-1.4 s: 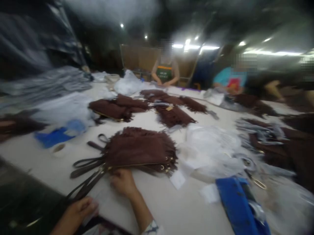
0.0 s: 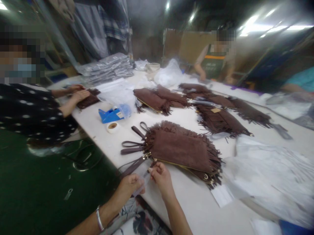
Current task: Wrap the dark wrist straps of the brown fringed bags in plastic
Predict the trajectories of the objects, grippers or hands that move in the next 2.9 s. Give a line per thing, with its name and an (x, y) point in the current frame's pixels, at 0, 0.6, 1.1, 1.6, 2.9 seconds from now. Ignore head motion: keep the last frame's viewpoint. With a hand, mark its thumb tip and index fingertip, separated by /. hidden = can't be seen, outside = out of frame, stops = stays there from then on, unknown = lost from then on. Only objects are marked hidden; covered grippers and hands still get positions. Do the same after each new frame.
small clear plastic sleeve: (140, 184) (146, 178) (148, 174) (150, 169) (146, 173)
left hand: (144, 180)/(142, 186) (148, 173)/(147, 178) (147, 170)/(150, 169) (150, 166)/(152, 164) (153, 160)/(151, 159)
right hand: (150, 168)/(152, 168) (152, 172)/(151, 173) (155, 169)/(155, 175) (157, 164)/(156, 168) (156, 165)/(151, 165)

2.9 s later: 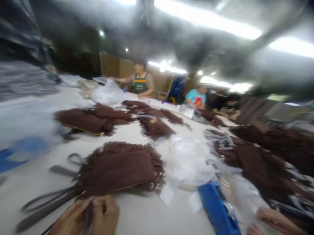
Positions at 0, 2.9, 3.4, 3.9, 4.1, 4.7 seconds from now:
small clear plastic sleeve: (89, 214) hidden hidden (96, 212) (99, 205) (99, 211)
piece of clear tape: hidden outside outside (150, 213) (107, 194) hidden
right hand: (105, 193)/(98, 198) outside outside unknown

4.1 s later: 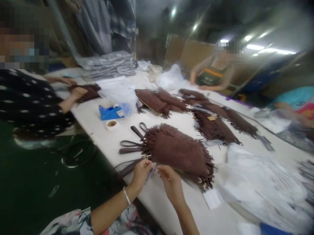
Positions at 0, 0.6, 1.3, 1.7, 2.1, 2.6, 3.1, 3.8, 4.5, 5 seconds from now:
small clear plastic sleeve: (150, 172) (147, 172) (149, 172) (150, 173) (155, 174) (156, 179) (153, 179) (152, 180) (154, 180) (155, 182)
left hand: (154, 164)/(153, 166) (154, 166)/(153, 166) (154, 164)/(152, 167) (154, 166)/(153, 168) (155, 168)/(153, 168) (156, 168)/(153, 168) (154, 168)/(152, 169) (154, 170)/(154, 172) (156, 171)/(156, 171) unknown
right hand: (162, 174)/(156, 169) (157, 166)/(152, 166) (157, 167)/(157, 168) (152, 174)/(152, 168) (154, 173)/(153, 170) (155, 174)/(154, 170) (155, 174)/(154, 170) (156, 174)/(154, 170) (155, 174)/(159, 171) (151, 174)/(158, 172)

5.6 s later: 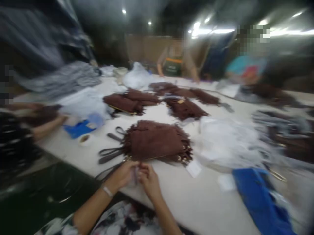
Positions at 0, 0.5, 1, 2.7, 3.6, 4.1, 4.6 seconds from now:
small clear plastic sleeve: (134, 175) (146, 160) stops
long translucent plastic sleeve: (194, 168) (194, 168) (194, 168) (194, 168) (191, 173) (193, 171) (202, 181)
left hand: (136, 165)/(136, 165) (122, 164)/(123, 163) (124, 160)/(125, 164) (130, 160)/(131, 161) (151, 176)/(155, 172) (190, 169)/(189, 177) (204, 178)/(199, 180)
right hand: (137, 174)/(138, 168) (145, 172)/(145, 168) (147, 153)/(145, 147) (233, 196)/(237, 200) (199, 187)/(193, 180) (201, 182)/(201, 188) (213, 176)/(212, 175)

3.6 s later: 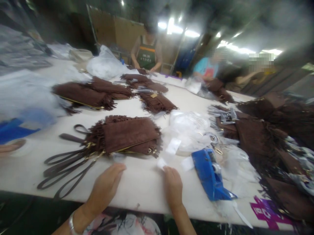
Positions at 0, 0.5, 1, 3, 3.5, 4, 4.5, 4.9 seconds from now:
long translucent plastic sleeve: (162, 163) (164, 161) (171, 168) (155, 166) (147, 176) (116, 188) (88, 200) (60, 200)
left hand: (121, 174)/(125, 170) (161, 160)/(161, 167) (173, 166)/(169, 168) (153, 163)/(148, 171) (145, 169)/(146, 171) (101, 194)/(104, 191) (80, 191)/(85, 195) (47, 204)/(46, 211)
right hand: (168, 174)/(165, 169) (171, 169)/(170, 174) (180, 163)/(180, 162) (184, 136)/(186, 133) (158, 170)/(155, 178) (120, 177)/(121, 182) (83, 195)/(89, 201) (54, 204)/(62, 198)

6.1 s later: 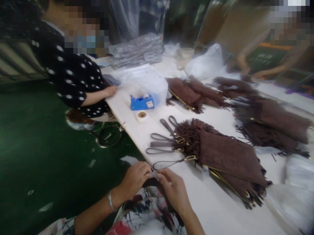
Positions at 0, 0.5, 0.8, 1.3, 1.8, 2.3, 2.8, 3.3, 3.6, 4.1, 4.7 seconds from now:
long translucent plastic sleeve: (154, 174) (155, 176) (154, 180) (153, 177) (149, 170) (150, 169) (155, 171) (161, 171) (164, 167) (174, 166) (190, 164)
left hand: (153, 174)/(151, 176) (153, 175)/(152, 177) (154, 182)/(152, 182) (151, 175)/(150, 178) (146, 170)/(146, 172) (148, 168)/(148, 171) (152, 170)/(154, 172) (163, 174)/(165, 173) (163, 168)/(162, 170) (175, 165)/(174, 168) (192, 158)/(191, 161)
right hand: (161, 175)/(157, 175) (162, 177)/(157, 177) (161, 182)/(157, 181) (171, 173)/(165, 167) (170, 167)/(165, 162) (169, 169)/(166, 167) (169, 170)/(167, 170) (169, 170)/(166, 171) (193, 165)/(189, 164) (193, 160)/(188, 161) (197, 163)/(190, 164)

